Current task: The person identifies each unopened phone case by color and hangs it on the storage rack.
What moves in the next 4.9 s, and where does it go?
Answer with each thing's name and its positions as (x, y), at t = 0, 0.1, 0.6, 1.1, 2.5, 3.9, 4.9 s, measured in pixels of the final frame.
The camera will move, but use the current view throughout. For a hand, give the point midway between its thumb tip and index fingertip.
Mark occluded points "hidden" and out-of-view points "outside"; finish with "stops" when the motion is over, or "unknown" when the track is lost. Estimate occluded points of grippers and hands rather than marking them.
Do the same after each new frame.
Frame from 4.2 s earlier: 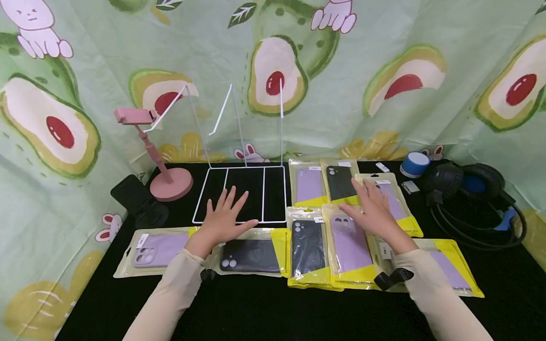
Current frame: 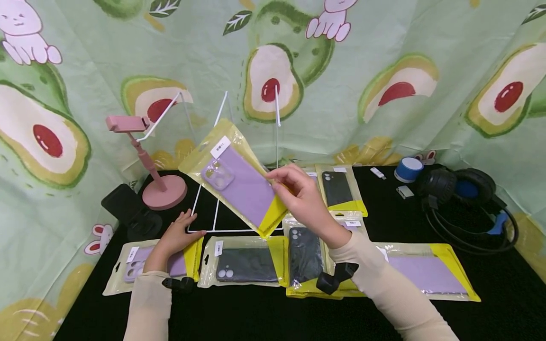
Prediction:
purple phone case in yellow pouch: (237, 178) (239, 177) (240, 148) (240, 131) (231, 130) stops
black phone case in yellow pouch: (340, 189) (340, 189) (340, 189) (340, 189) (340, 189) (353, 182) (327, 166)
right hand: (272, 182) (273, 181) (266, 158) (261, 146) (348, 178) (366, 184) (357, 177)

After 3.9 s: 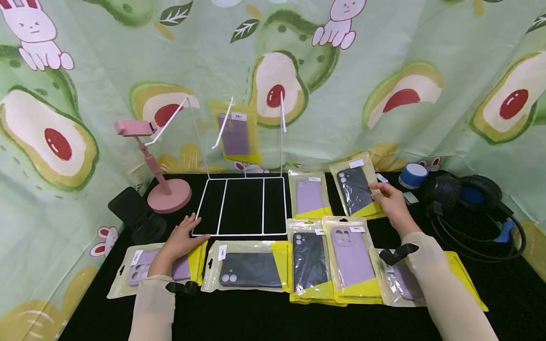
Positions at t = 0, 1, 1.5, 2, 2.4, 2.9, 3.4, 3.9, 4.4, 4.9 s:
black phone case in yellow pouch: (357, 188) (334, 171) (307, 173) (303, 157) (294, 136) (283, 131) stops
purple phone case in yellow pouch: (309, 195) (309, 195) (309, 195) (309, 195) (309, 195) (309, 195) (309, 195) (309, 195) (307, 195) (323, 188)
right hand: (371, 189) (362, 183) (334, 182) (325, 165) (311, 148) (310, 155) (325, 177) (325, 191) (318, 197) (334, 187)

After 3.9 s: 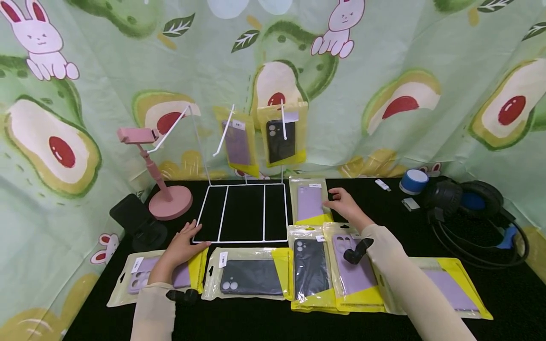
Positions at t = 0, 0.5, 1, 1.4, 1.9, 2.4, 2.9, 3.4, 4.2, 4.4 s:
purple phone case in yellow pouch: (310, 202) (308, 201) (323, 194) (337, 182) (347, 167) (284, 171) (243, 194) (246, 173) (243, 154) (240, 151)
right hand: (325, 196) (318, 202) (334, 193) (349, 188) (365, 181) (317, 187) (273, 197) (271, 178) (266, 161) (269, 166)

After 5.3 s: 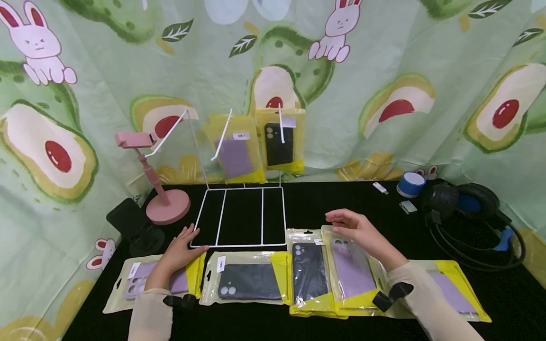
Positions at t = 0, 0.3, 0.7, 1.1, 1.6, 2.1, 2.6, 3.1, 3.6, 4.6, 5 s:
purple phone case in yellow pouch: (430, 290) (430, 290) (430, 290) (429, 289) (434, 289) (403, 250) (315, 207) (243, 191) (243, 182) (232, 154) (232, 154)
right hand: (329, 220) (358, 234) (398, 258) (408, 271) (416, 270) (404, 232) (329, 197) (259, 180) (257, 172) (266, 178) (301, 200)

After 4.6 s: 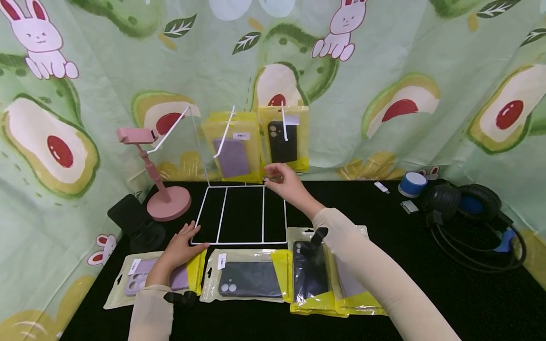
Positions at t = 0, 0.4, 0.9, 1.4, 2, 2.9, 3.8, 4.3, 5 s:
purple phone case in yellow pouch: (355, 271) (355, 271) (355, 271) (354, 269) (361, 259) (268, 201) (248, 186) (240, 165) (231, 159)
right hand: (268, 176) (303, 198) (352, 228) (365, 258) (372, 248) (292, 195) (264, 175) (257, 165) (294, 204)

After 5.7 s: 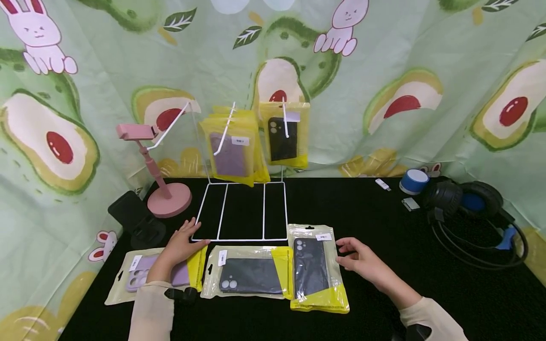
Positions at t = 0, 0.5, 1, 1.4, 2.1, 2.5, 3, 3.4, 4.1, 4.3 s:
black phone case in yellow pouch: (314, 267) (315, 267) (318, 265) (322, 258) (329, 208) (310, 182) (306, 174) (297, 153) (288, 142) (284, 136)
right hand: (336, 247) (328, 256) (330, 252) (334, 242) (349, 198) (335, 174) (327, 164) (316, 149) (311, 154) (315, 162)

